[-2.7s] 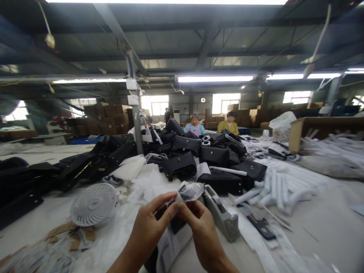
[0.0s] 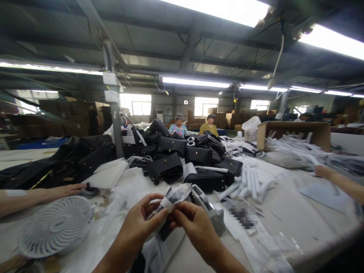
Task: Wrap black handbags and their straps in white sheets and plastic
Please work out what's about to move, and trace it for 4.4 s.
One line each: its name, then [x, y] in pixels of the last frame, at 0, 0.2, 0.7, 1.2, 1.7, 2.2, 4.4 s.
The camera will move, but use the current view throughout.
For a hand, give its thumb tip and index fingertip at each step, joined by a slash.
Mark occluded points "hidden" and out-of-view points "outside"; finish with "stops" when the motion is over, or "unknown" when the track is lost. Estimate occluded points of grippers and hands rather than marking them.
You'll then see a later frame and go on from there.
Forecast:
black handbag with wrapped straps: [165, 235] [166, 235] [167, 233] [164, 236] [164, 237] [162, 242] [170, 247]
left hand: [170, 207]/[164, 198] [172, 210]/[165, 199] [170, 210]/[165, 200] [167, 211]/[163, 201] [169, 211]/[165, 202] [167, 204]/[159, 192] outside
right hand: [172, 211]/[166, 211] [171, 209]/[166, 208] [173, 211]/[170, 205] [168, 208]/[166, 204] [167, 210]/[166, 203] [172, 196]/[170, 201] unknown

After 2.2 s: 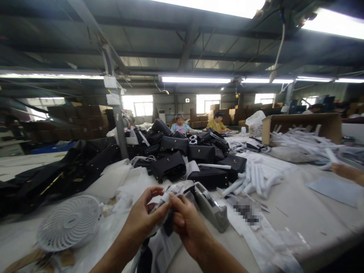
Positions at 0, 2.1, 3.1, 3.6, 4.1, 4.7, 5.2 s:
black handbag with wrapped straps: [165, 237] [172, 241] stops
hang tags on a string: hidden outside [125, 271] outside outside outside outside
left hand: [168, 201]/[161, 190] [15, 237]/[21, 233] [123, 203]/[121, 204] [138, 202]/[135, 201] [146, 207]/[146, 207] [142, 210]/[140, 203] [175, 229]/[177, 233]

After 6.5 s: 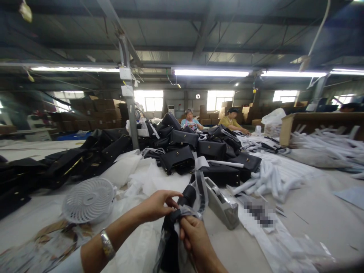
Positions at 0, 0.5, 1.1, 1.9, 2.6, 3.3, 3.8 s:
hang tags on a string: [191, 258] [186, 253] [188, 249] [188, 239] [181, 215] [182, 207] [180, 208]
left hand: [175, 213]/[184, 201] [176, 210]/[179, 212] [174, 200]/[173, 204] [174, 204]/[173, 208] [175, 205]/[177, 194] [173, 200]/[173, 184] [171, 202]/[168, 183]
right hand: [178, 214]/[181, 234] [178, 213]/[180, 234] [185, 217]/[186, 215] [178, 207]/[178, 210] [182, 215]/[177, 208] [187, 202]/[185, 194] [183, 202]/[181, 195]

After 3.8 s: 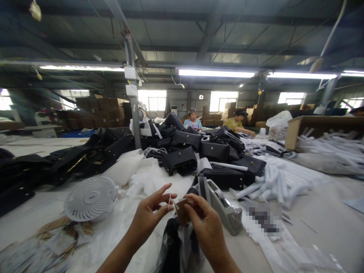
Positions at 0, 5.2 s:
left hand: [174, 205]/[171, 185] [211, 172]/[209, 172]
right hand: [186, 205]/[184, 198] [261, 178]/[256, 175]

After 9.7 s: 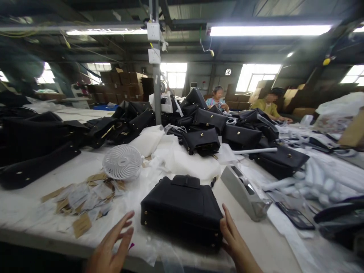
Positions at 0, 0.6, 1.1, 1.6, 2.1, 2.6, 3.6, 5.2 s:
black handbag with gold clasp: [182, 210] [205, 171] [197, 207] [193, 214] [191, 218] stops
left hand: [132, 232]/[132, 216] [171, 193]/[161, 184] unknown
right hand: [221, 215]/[224, 205] [232, 163]/[236, 140] [165, 217]/[165, 204] [227, 230]/[211, 203] [226, 241]/[210, 216] [226, 239]/[209, 216] [226, 238]/[210, 215] [232, 234]/[219, 204]

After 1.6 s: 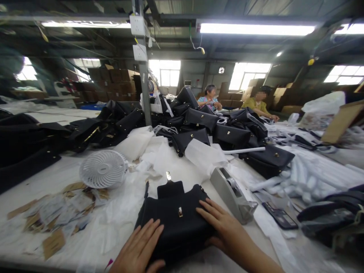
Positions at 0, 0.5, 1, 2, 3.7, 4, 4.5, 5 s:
black handbag with gold clasp: [175, 226] [173, 231] [174, 233] [175, 231] [175, 231] [181, 229] [176, 220] [177, 214]
left hand: [160, 263]/[165, 230] [182, 219]/[183, 222] [184, 221]/[182, 219] [161, 233]/[158, 237] unknown
right hand: [212, 239]/[197, 210] [211, 251]/[195, 225] [210, 249]/[195, 225] [211, 247]/[195, 223] [217, 242]/[205, 211] [222, 241]/[211, 222] [200, 235]/[184, 212] [196, 236]/[185, 212]

